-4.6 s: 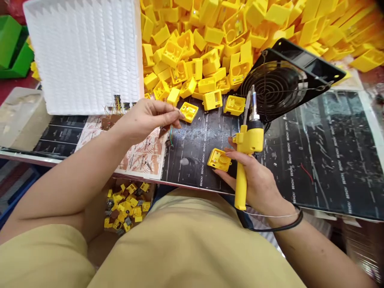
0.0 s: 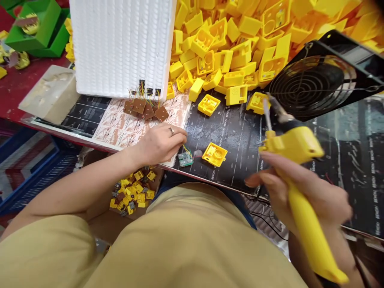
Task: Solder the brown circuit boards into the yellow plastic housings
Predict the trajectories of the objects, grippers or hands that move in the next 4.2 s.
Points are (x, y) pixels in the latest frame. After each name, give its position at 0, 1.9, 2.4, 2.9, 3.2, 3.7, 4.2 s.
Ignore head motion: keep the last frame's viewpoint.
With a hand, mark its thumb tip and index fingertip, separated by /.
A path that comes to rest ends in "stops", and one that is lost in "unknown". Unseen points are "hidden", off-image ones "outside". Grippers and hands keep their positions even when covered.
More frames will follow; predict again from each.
yellow soldering gun: (294, 152) (268, 182) (285, 181) (271, 123) (265, 97) (257, 64) (278, 135)
yellow plastic housing: (214, 154) (214, 154) (214, 154) (214, 154) (202, 161) hidden hidden
yellow plastic housing: (208, 105) (208, 105) (208, 105) (208, 105) (208, 105) (213, 106) (210, 131)
yellow plastic housing: (236, 95) (236, 95) (236, 95) (236, 95) (236, 95) (232, 94) (239, 151)
brown and green circuit board with wires: (185, 158) (194, 161) (195, 161) (194, 159) hidden hidden hidden
left hand: (181, 142)/(184, 143) (204, 147)/(203, 149) (204, 147)/(204, 150) (210, 144)/(209, 139) (201, 169)/(213, 159) (208, 114)/(217, 103) (199, 95)/(203, 83)
right hand: (263, 172)/(266, 156) (264, 196)/(280, 199) (278, 197)/(290, 198) unknown

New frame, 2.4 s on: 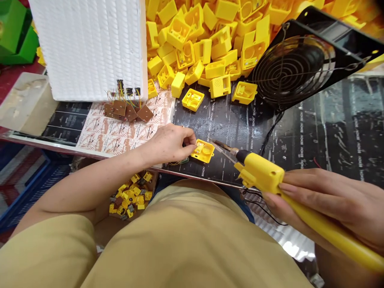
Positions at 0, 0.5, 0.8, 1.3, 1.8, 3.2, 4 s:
yellow soldering gun: (265, 174) (249, 115) (241, 88) (232, 54) (259, 126) (226, 122) (186, 129)
yellow plastic housing: (203, 150) (203, 150) (189, 161) hidden hidden hidden hidden
yellow plastic housing: (193, 100) (193, 100) (193, 100) (195, 103) (193, 128) (193, 128) (178, 152)
yellow plastic housing: (220, 86) (220, 86) (220, 86) (213, 88) (223, 146) (181, 154) (181, 154)
yellow plastic housing: hidden hidden hidden hidden (180, 83) (212, 152) (214, 149)
brown and green circuit board with wires: hidden hidden hidden hidden (134, 108) (145, 115) (140, 149)
left hand: (190, 146)/(191, 148) (194, 143)/(193, 137) (187, 169)/(199, 157) (191, 111)/(200, 99) (180, 93)/(183, 79) (147, 116)/(137, 116) (139, 151)/(139, 152)

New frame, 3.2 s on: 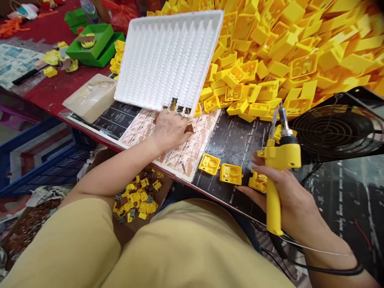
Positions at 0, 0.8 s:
yellow soldering gun: (280, 158) (234, 153)
brown and green circuit board with wires: (188, 129) (183, 158)
left hand: (191, 130)/(181, 127) (183, 160)/(178, 160)
right hand: (245, 188)/(253, 169) (212, 177)/(212, 163)

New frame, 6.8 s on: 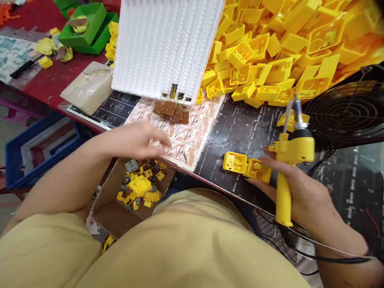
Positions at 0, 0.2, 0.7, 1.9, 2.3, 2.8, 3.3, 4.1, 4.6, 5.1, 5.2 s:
yellow soldering gun: (291, 152) (278, 148) (253, 144) (311, 196) (280, 189) hidden hidden (287, 183) (283, 180) (340, 173) (329, 165)
yellow plastic housing: (235, 162) (235, 162) (227, 160) (230, 156) stops
yellow plastic housing: (259, 170) (247, 168) (239, 165) (262, 166) stops
brown and green circuit board with wires: (182, 117) (183, 117) (176, 63) hidden hidden hidden (207, 156) stops
left hand: (172, 145)/(174, 143) (185, 103)/(181, 101) (179, 25)/(186, 35) (216, 153)/(215, 154) (217, 152)/(216, 155) (219, 151)/(214, 154) (212, 127)/(198, 133) (219, 147)/(217, 149) (218, 149)/(218, 150) (220, 147)/(223, 143) (229, 155)/(236, 134)
right hand: (253, 177)/(262, 162) (237, 179)/(249, 160) (225, 170)/(230, 154) (307, 209)/(326, 185) (284, 203)/(298, 205) unknown

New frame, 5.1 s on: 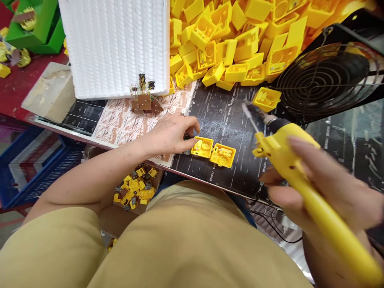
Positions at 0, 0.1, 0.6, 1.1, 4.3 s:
yellow soldering gun: (289, 154) (284, 145) (234, 139) (235, 132) (273, 185)
yellow plastic housing: (202, 147) (203, 148) (115, 204) hidden hidden
yellow plastic housing: (223, 155) (223, 155) (210, 158) (205, 152) (208, 153)
brown and green circuit board with wires: (144, 102) (144, 102) (144, 102) (123, 46) hidden
left hand: (192, 139)/(195, 134) (199, 147)/(204, 124) (128, 172)/(144, 161) (116, 21)/(127, 45) (197, 151)/(197, 153)
right hand: (268, 185)/(291, 145) (255, 171)/(256, 157) (214, 167)/(213, 151) (205, 159)/(211, 142) (271, 202)/(288, 205)

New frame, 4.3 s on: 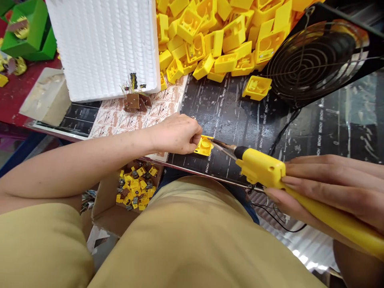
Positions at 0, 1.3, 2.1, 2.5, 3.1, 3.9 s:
yellow soldering gun: (264, 170) (252, 164) (238, 164) (267, 151) (254, 75) (243, 130)
yellow plastic housing: (257, 87) (257, 87) (257, 87) (257, 87) (244, 92) (218, 147)
left hand: (192, 144)/(192, 146) (192, 138)/(192, 140) (191, 137)/(192, 139) (191, 137)/(193, 139) (191, 139)/(193, 140) (161, 154)/(167, 129)
right hand: (264, 187)/(278, 186) (257, 180)/(265, 179) (239, 177)/(253, 180) (274, 174)/(286, 157) (248, 96)/(244, 96) (219, 156)/(221, 145)

